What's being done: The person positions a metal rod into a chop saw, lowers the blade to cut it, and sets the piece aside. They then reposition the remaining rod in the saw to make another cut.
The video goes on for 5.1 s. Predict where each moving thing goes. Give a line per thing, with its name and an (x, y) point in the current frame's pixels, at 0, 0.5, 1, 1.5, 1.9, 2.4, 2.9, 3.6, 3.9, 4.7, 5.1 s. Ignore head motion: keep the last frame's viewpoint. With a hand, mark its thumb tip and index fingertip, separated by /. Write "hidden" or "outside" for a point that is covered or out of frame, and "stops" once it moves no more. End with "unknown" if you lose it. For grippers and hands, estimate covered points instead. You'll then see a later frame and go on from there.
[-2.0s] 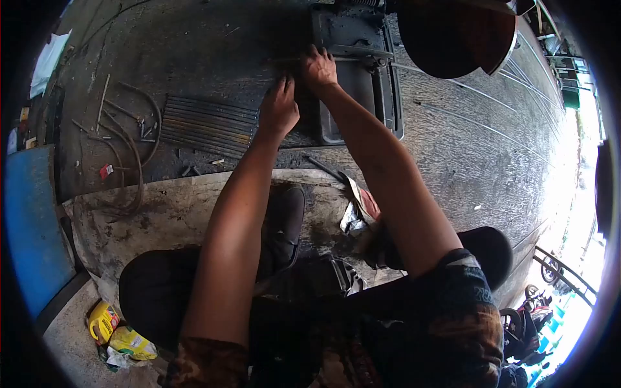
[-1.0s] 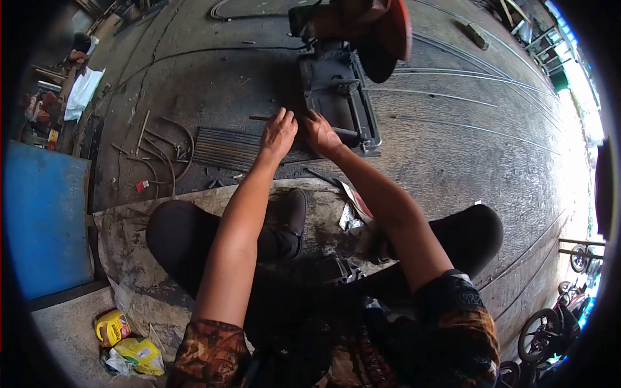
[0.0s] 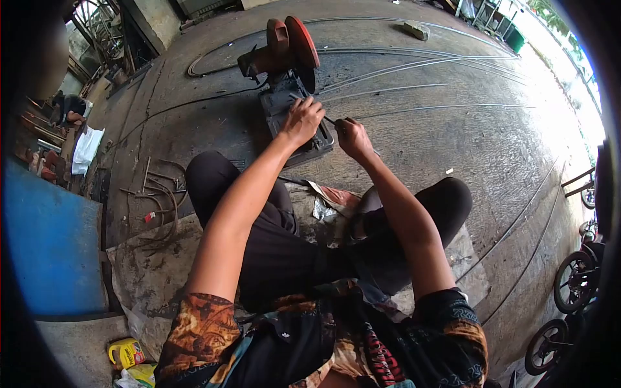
short metal rod: (328, 119) (353, 111) (348, 114) (349, 118) (347, 124) (347, 127) (348, 129) (343, 131) stops
chop saw with red blade guard: (288, 78) (289, 77) (292, 83) (293, 85) (292, 86) stops
left hand: (318, 116)/(320, 114) (305, 38)/(302, 23) (305, 51)/(294, 32) (293, 29)/(285, 27) (291, 38)/(288, 42) (301, 52)/(280, 40) (309, 68)/(322, 62) (310, 68)/(320, 62) (314, 62)/(319, 56) (296, 49)/(294, 54) (298, 53)/(294, 59)
right hand: (339, 127)/(338, 126) (357, 118)/(358, 121) (351, 117)/(351, 121) (348, 121)/(351, 118) (346, 125)/(346, 126) (344, 126)/(346, 126) (345, 127)/(345, 128) (342, 128)/(339, 131) (340, 131)/(339, 134) (340, 127)/(339, 129) (339, 124)/(338, 128)

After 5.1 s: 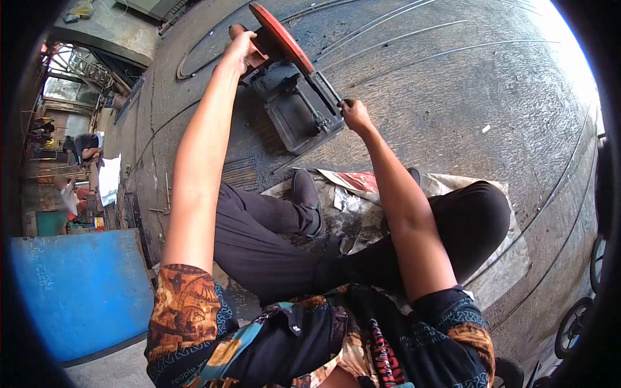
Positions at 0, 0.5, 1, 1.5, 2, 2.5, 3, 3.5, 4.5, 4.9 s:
chop saw with red blade guard: (280, 69) (284, 65) (288, 66) (289, 66) (290, 66) (291, 65) (292, 66) (294, 66) stops
left hand: (259, 36)/(259, 42) (270, 38)/(279, 23) (270, 36)/(276, 23) unknown
right hand: (340, 102)/(341, 106) (336, 98)/(337, 102) (339, 100)/(339, 101) (342, 101)/(342, 105) (344, 103)/(343, 102) (343, 96)/(343, 98) (339, 98)/(338, 96) (346, 101)/(343, 101) (344, 96)/(340, 92) (340, 100)/(336, 91)

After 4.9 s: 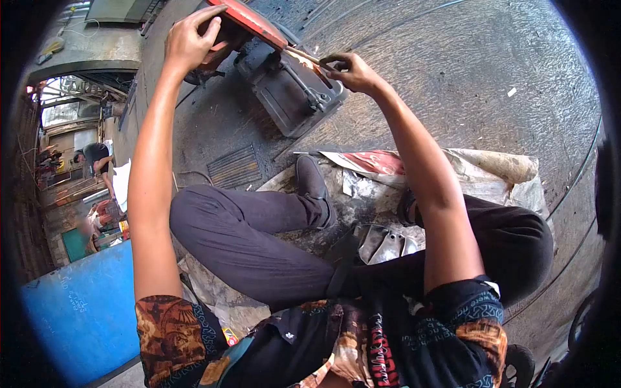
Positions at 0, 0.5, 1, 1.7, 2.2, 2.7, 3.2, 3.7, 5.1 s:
short metal rod: (337, 72) (339, 68) (342, 70) (336, 69) (337, 70) (355, 73) (352, 66) (348, 47) (321, 24)
right hand: (327, 74)/(322, 64) (332, 66)/(323, 58) (337, 69)/(327, 65) (329, 66)/(324, 61) (331, 65)/(324, 65) (348, 65)/(344, 74) (344, 63)/(341, 62) (331, 46)/(324, 43) (323, 25)/(318, 27)

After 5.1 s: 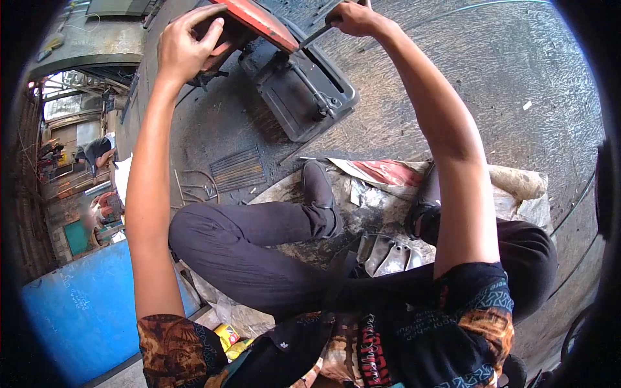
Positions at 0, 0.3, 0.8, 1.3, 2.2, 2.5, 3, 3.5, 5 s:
short metal rod: (335, 23) (336, 24) (335, 27) (397, 49) (386, 74) (390, 73) (377, 70) (366, 68) (353, 74)
chop saw with red blade guard: (269, 48) (268, 48) (265, 49) (260, 52) (252, 57) (251, 57) (250, 57) (257, 54) (260, 56)
left hand: (220, 21)/(224, 5) (218, 19)/(224, 5) (216, 19)/(222, 6) (217, 17)/(220, 5) (215, 18)/(218, 6) (211, 16)/(214, 5) (209, 15)/(213, 5) (185, 18)/(196, 24) (217, 25)/(216, 6)
right hand: (337, 25)/(331, 27) (335, 25)/(329, 25) (337, 26)/(329, 25) (405, 39)/(403, 27) (385, 77)/(391, 82) (386, 77)/(386, 73) (369, 64)/(371, 66) (359, 65)/(362, 68) (345, 70)/(350, 75)

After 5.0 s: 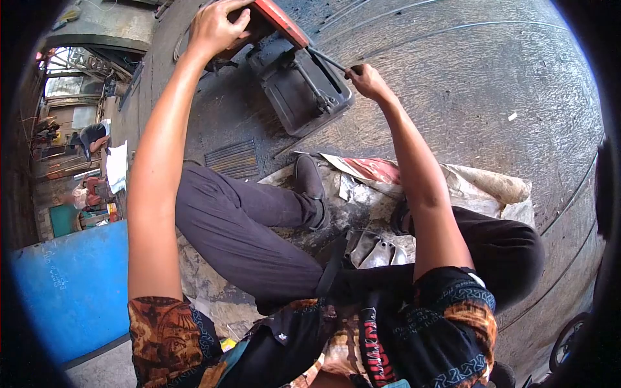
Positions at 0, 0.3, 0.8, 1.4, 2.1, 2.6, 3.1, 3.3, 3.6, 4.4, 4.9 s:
short metal rod: (352, 75) (357, 74) (361, 70) (363, 66) (359, 69) (354, 73) stops
right hand: (346, 70)/(349, 76) (347, 70)/(350, 72) (353, 69)/(351, 67) (353, 63)/(348, 60) (349, 64)/(344, 61) (345, 68)/(344, 62) stops

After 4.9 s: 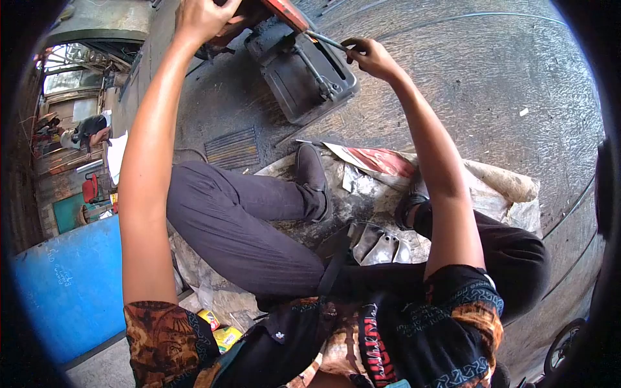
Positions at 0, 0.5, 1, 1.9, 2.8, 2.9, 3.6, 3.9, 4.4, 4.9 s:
short metal rod: (359, 56) (359, 58) (357, 57) (346, 21) (335, 14) (335, 14) (341, 14) (341, 11) (365, 25) (397, 24)
chop saw with red blade guard: (277, 29) (278, 29) (278, 28) (280, 28) (282, 27) (281, 26) (280, 24) (280, 24) (268, 27) (228, 57)
left hand: outside outside outside outside outside outside (248, 9)/outside (248, 8)/outside outside (227, 2)/outside
right hand: (348, 54)/(343, 46) (347, 53)/(340, 46) (349, 53)/(344, 49) (351, 22)/(341, 23) (348, 15)/(334, 15) (349, 15)/(334, 14) (349, 13)/(336, 13) (347, 12)/(333, 12) (370, 24)/(359, 21) (390, 13)/(386, 2)

